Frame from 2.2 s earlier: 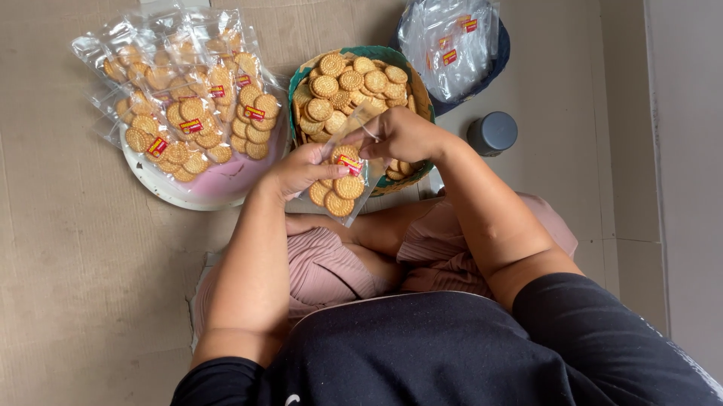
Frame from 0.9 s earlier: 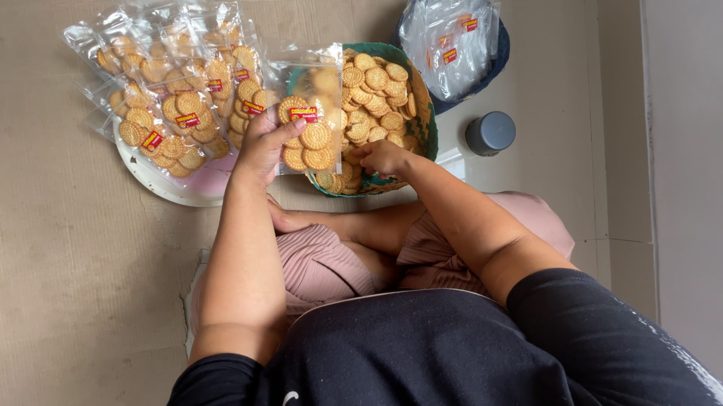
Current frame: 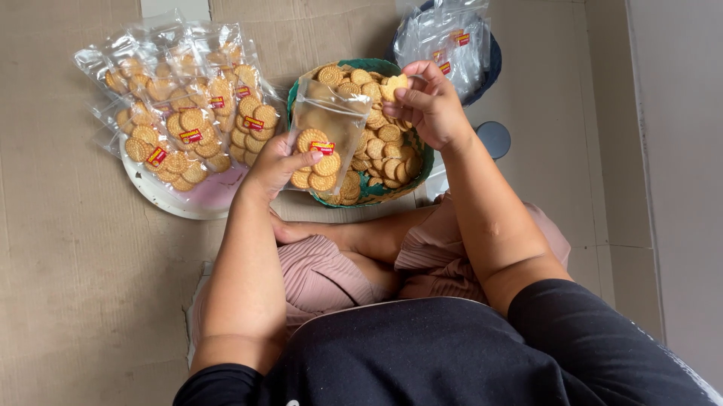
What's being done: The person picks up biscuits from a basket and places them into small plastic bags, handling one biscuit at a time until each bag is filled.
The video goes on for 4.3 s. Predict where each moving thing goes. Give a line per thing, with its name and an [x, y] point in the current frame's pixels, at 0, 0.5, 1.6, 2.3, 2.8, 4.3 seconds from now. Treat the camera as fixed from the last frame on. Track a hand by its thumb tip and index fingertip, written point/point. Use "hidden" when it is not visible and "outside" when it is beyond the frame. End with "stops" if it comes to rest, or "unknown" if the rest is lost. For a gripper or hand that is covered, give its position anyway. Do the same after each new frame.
clear zip bag of biscuits with red label: [325, 138] [335, 154] [337, 157] [338, 159] [342, 164] [336, 155]
round golden biscuit: [394, 87] [377, 106] [373, 131] [363, 138] [353, 159] hidden
left hand: [315, 159]/[320, 141] [324, 171]/[328, 157] [331, 178]/[330, 159] [335, 176]/[334, 157] [337, 182]/[337, 162] [346, 161]/[347, 143]
right hand: [402, 93]/[407, 73] [381, 113]/[387, 94] [369, 144]/[369, 134] [367, 152]/[364, 145] [369, 172]/[359, 166] [355, 136]/[357, 127]

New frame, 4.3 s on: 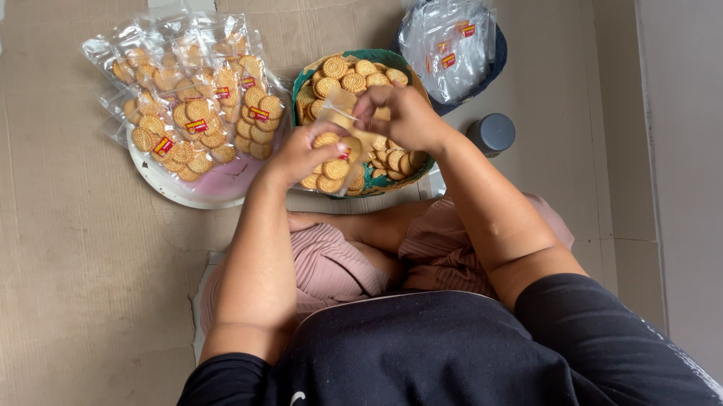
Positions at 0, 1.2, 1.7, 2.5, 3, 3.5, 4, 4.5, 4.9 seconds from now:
clear zip bag of biscuits with red label: [337, 147] [305, 132] [333, 152] [341, 166] [342, 171] [343, 180] [342, 177] [341, 172] [327, 167]
round golden biscuit: hidden [358, 137] [381, 85] [359, 135] [360, 151] [360, 159] [349, 159] [343, 156] [317, 155]
left hand: [346, 153]/[347, 135] [302, 133]/[301, 115] [341, 165]/[339, 140] [348, 180]/[348, 159] [355, 183]/[353, 166] [353, 190]/[353, 172] [353, 188]/[354, 160] [357, 173]/[354, 159] [327, 167]/[327, 153]
right hand: [356, 127]/[358, 118] [371, 140]/[359, 131] [390, 86]/[395, 68] [366, 134]/[365, 124] [368, 151]/[368, 135] [377, 167]/[375, 158] [369, 159]/[355, 146] [353, 155]/[353, 140] [369, 121]/[366, 99]

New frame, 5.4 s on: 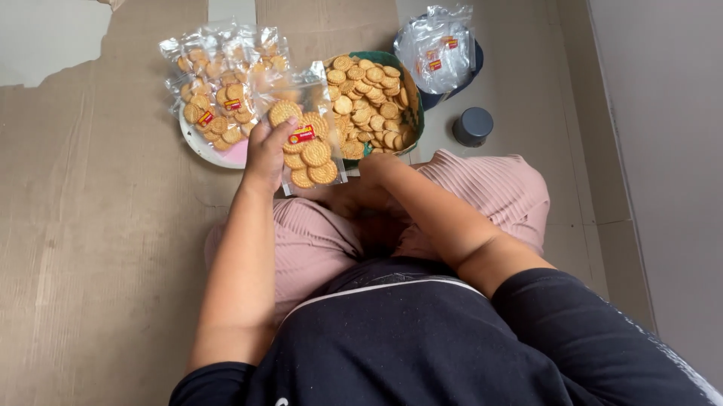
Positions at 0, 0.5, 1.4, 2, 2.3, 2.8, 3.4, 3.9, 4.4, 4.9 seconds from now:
clear zip bag of biscuits with red label: [303, 130] [315, 125] [356, 103] [357, 123] [371, 132] [377, 141] [374, 138] [375, 141] stops
round golden biscuit: [285, 115] [297, 110] [340, 97] [347, 112] [364, 122] [370, 131] [368, 127] [368, 132] [369, 131] [373, 135]
round golden biscuit: hidden hidden hidden [395, 94] [395, 74] [397, 91] [401, 75] [390, 92] [394, 103] [397, 116]
left hand: [296, 122]/[296, 108] [307, 117]/[305, 102] [351, 97]/[343, 86] [358, 117]/[352, 111] [373, 131]/[370, 119] [376, 142]/[375, 126] [376, 140]/[374, 122] [379, 142]/[377, 128] stops
right hand: [365, 182]/[370, 175] [339, 183]/[343, 174] [387, 139]/[388, 137] [397, 93]/[402, 87] [398, 72]/[396, 57] [400, 91]/[395, 80] [403, 73]/[405, 51] [389, 96]/[386, 80] [397, 105]/[392, 99] [400, 118]/[396, 113]

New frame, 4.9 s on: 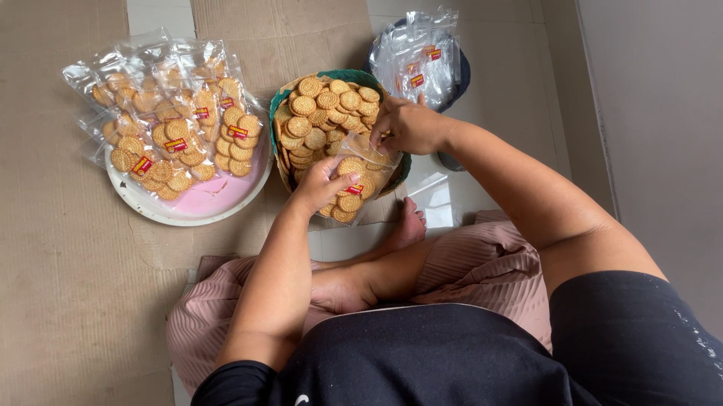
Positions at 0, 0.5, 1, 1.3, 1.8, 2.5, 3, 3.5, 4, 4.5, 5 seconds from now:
clear zip bag of biscuits with red label: [357, 179] [358, 186] [357, 184] [358, 189] [358, 185] [311, 151] [311, 147] [328, 164] [341, 172] [344, 177] [341, 185]
round golden biscuit: [351, 169] [357, 175] [357, 171] [358, 175] [358, 173] [296, 136] [298, 135] [319, 148] [334, 157] [338, 164] [338, 167]
round golden biscuit: [378, 151] [378, 166] [376, 163] [376, 171] [378, 170] hidden hidden hidden hidden hidden hidden
round golden biscuit: hidden hidden hidden hidden hidden hidden hidden [374, 119] [379, 107] [365, 132] [362, 156]
left hand: [358, 180]/[356, 165] [364, 188]/[363, 169] [363, 186]/[362, 167] [365, 187]/[365, 171] [365, 186]/[365, 168] [308, 145]/[300, 130] [309, 142]/[301, 131] [330, 161]/[323, 145] [346, 171]/[339, 150] [352, 179]/[345, 162] [345, 184]/[343, 163]
right hand: [381, 153]/[377, 147] [384, 167]/[380, 164] [384, 161]/[382, 158] [379, 173]/[379, 170] [386, 161]/[388, 157] [369, 168]/[372, 162] [360, 174]/[364, 165] [382, 119]/[382, 118] [385, 109]/[393, 96] [370, 133]/[367, 120] [362, 158]/[349, 156]

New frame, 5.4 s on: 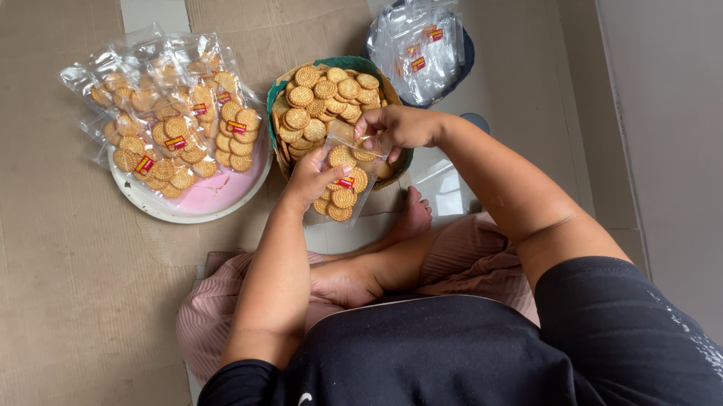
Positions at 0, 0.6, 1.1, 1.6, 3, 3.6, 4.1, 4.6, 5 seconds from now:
clear zip bag of biscuits with red label: [346, 176] [349, 180] [346, 180] [343, 181] [344, 184] [367, 168] stops
round golden biscuit: [365, 150] [369, 155] [364, 151] [355, 154] [358, 172] [369, 154] stops
left hand: [347, 172]/[344, 150] [360, 184]/[348, 147] [353, 179]/[348, 147] [350, 178]/[342, 142] [348, 203]/[333, 153] [356, 157]/[355, 150] [359, 146]/[356, 139] [350, 136]/[348, 136] [354, 141]/[352, 142]
right hand: [367, 148]/[360, 139] [366, 153]/[363, 151] [358, 149]/[351, 148] [361, 155]/[348, 144] [369, 163]/[362, 154] [371, 135]/[377, 99] [362, 137]/[363, 130] [361, 133]/[361, 135] [356, 140]/[361, 138]

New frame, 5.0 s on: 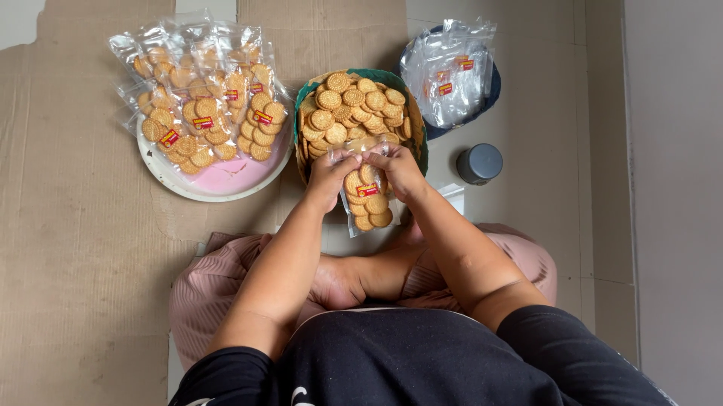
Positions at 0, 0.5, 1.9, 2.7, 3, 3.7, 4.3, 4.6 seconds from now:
clear zip bag of biscuits with red label: [366, 185] [365, 182] [364, 177] [192, 129] [183, 146] [191, 145] stops
left hand: [360, 158]/[358, 158] [349, 148]/[348, 152] [344, 147]/[340, 154] [147, 115]/[152, 117] [148, 141]/[145, 138] [122, 145]/[82, 132] [369, 209]/[364, 185] [341, 171]/[346, 159]
right hand: [362, 157]/[367, 156] [370, 143]/[368, 147] [371, 142]/[377, 148] [402, 127]/[400, 125] [403, 129]/[400, 132] [464, 118]/[464, 118] [418, 124]/[445, 92] [448, 114]/[453, 97]

